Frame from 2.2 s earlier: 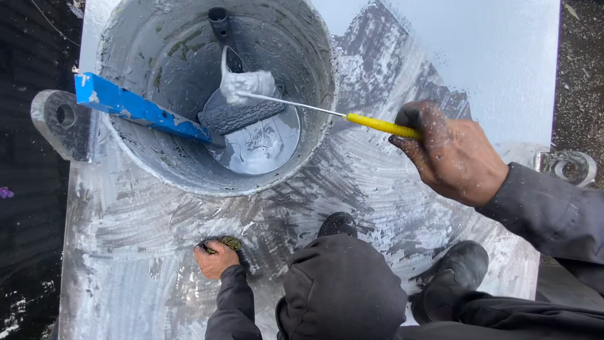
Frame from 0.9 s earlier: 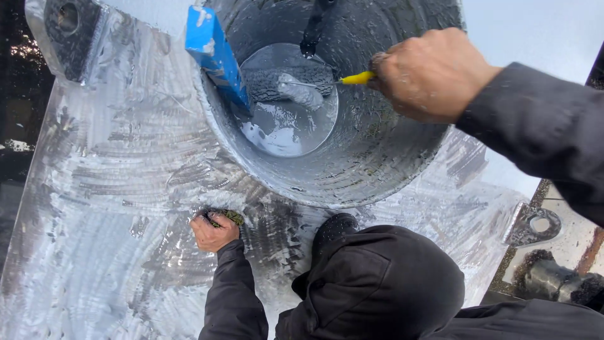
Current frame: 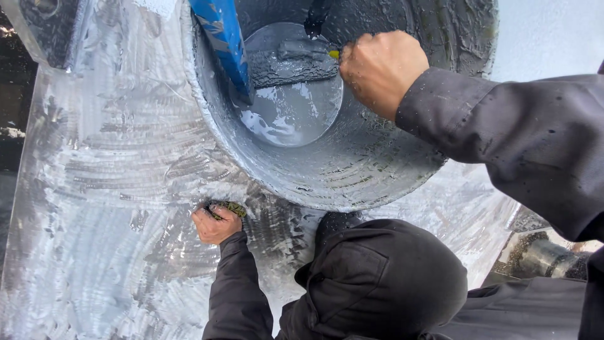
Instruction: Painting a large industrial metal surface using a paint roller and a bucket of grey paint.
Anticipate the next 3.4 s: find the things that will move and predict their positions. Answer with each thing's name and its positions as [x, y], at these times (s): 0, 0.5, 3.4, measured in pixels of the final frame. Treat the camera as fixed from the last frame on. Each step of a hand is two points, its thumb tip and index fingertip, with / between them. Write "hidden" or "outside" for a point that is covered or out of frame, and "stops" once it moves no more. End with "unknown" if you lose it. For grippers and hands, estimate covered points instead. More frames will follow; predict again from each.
small paint roller with yellow handle: [331, 54] [300, 49] [555, 239]
crumpled green rag: [228, 210] [227, 208] [279, 157]
left hand: [211, 204]/[206, 206] [212, 203]/[206, 204] [282, 134]/[272, 140]
right hand: [358, 63]/[364, 64] [331, 70]/[338, 68] [550, 249]/[558, 241]

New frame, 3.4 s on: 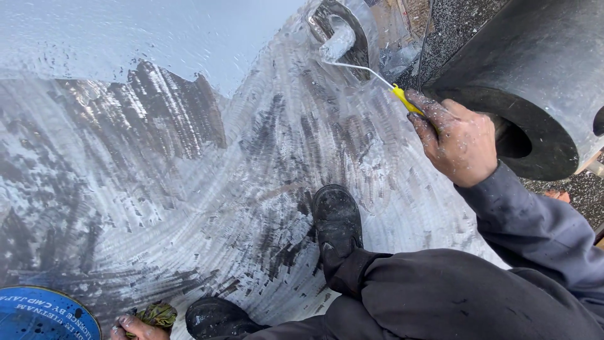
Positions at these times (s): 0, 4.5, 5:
small paint roller with yellow handle: [394, 89] [378, 37] [406, 64]
right hand: [402, 110]/[398, 87] [401, 69]/[393, 41] [428, 90]/[419, 64]

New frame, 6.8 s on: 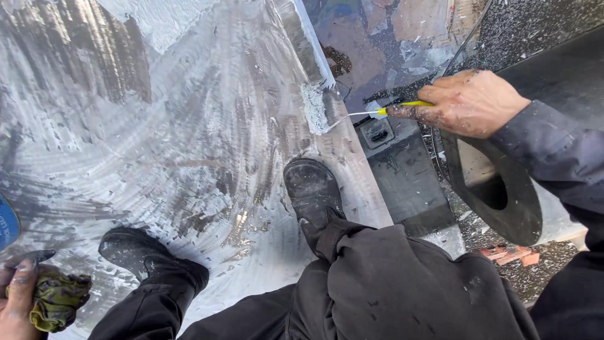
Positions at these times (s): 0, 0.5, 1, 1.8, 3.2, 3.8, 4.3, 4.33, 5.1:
small paint roller with yellow handle: [379, 111] [378, 101] [336, 141] [309, 152] [256, 37] outside outside outside outside
crumpled green rag: [59, 298] [62, 282] [66, 262] [66, 169] [82, 142] [93, 157] [97, 160] stops
right hand: [438, 119]/[419, 106] [419, 109]/[409, 96] [346, 163]/[351, 160] [309, 168]/[308, 173] [258, 70]/[268, 86] outside outside outside outside

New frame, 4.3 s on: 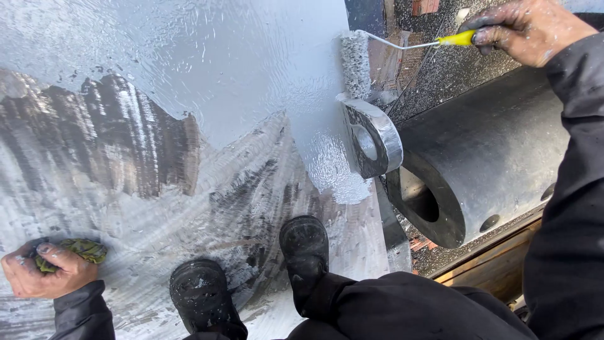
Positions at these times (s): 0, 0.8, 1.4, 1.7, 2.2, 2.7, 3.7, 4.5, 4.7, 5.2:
small paint roller with yellow handle: [439, 42] [433, 38] [385, 101] [398, 113] [416, 228] [387, 238] [374, 264] [348, 205] [346, 179] [371, 245]
crumpled green rag: [75, 253] [80, 251] [78, 245] [82, 244] [78, 236] [71, 246] [73, 239] [71, 245] [67, 248] [73, 248]
left hand: [51, 252]/[48, 254] [54, 253]/[51, 252] [50, 246]/[50, 245] [55, 245]/[51, 245] [51, 226]/[45, 227] [48, 239]/[34, 236] [43, 233]/[34, 230] [44, 238]/[35, 235] stops
right hand: [475, 43]/[469, 34] [494, 28]/[483, 21] [458, 125]/[442, 100] [472, 161]/[444, 120] [442, 286]/[446, 257] [394, 275]/[396, 255] [376, 291]/[382, 275] [340, 219]/[354, 207] [341, 212]/[354, 198] [366, 259]/[380, 249]

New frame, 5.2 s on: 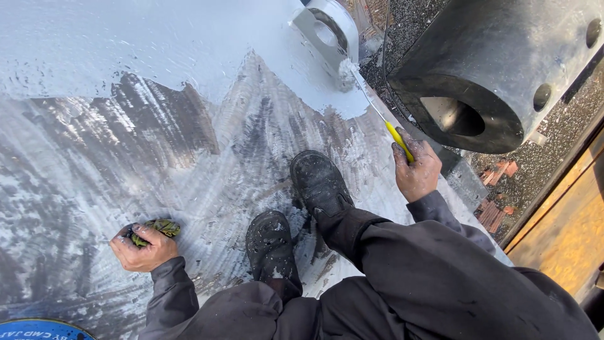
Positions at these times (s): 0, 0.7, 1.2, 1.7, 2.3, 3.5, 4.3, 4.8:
small paint roller with yellow handle: [387, 124] [376, 95] [358, 76] [402, 24] [413, 121] [306, 69] [436, 171] [455, 186]
crumpled green rag: [159, 229] [157, 228] [154, 230] [156, 230] [154, 227] [152, 230] [266, 125] [271, 97]
left hand: [137, 224]/[133, 227] [136, 221]/[131, 227] [135, 223]/[134, 229] [136, 223]/[132, 229] [135, 222]/[129, 229] [132, 223]/[129, 224] [269, 92]/[262, 84] [281, 66]/[276, 61]
right hand: [390, 139]/[396, 121] [381, 115]/[388, 95] [376, 111]/[383, 91] [428, 59]/[432, 30] [429, 150]/[429, 130] [332, 101]/[328, 95] [443, 201]/[452, 179] [456, 215]/[463, 203]

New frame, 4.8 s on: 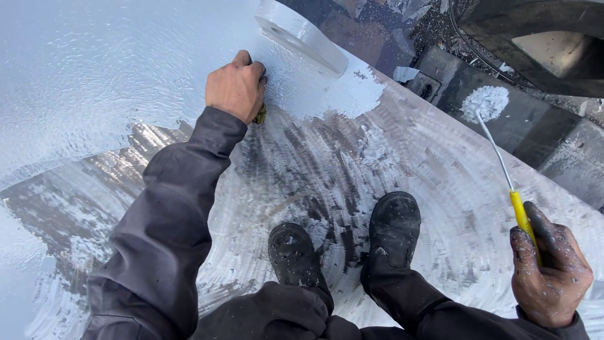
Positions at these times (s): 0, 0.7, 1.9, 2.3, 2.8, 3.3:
small paint roller with yellow handle: [513, 193] [517, 187] [571, 207] [581, 196] [365, 153] [366, 138]
crumpled green rag: [260, 114] [296, 132] [437, 135] [358, 182] [290, 238] [278, 238]
left hand: [262, 80]/[257, 75] [301, 100]/[292, 94] [449, 87]/[451, 54] [354, 174]/[355, 165] [280, 219]/[289, 220] [273, 227]/[271, 207]
right hand: [515, 235]/[528, 218] [518, 228]/[528, 211] [563, 251]/[575, 238] [565, 238]/[581, 223] [400, 177]/[401, 162] [405, 162]/[395, 150]

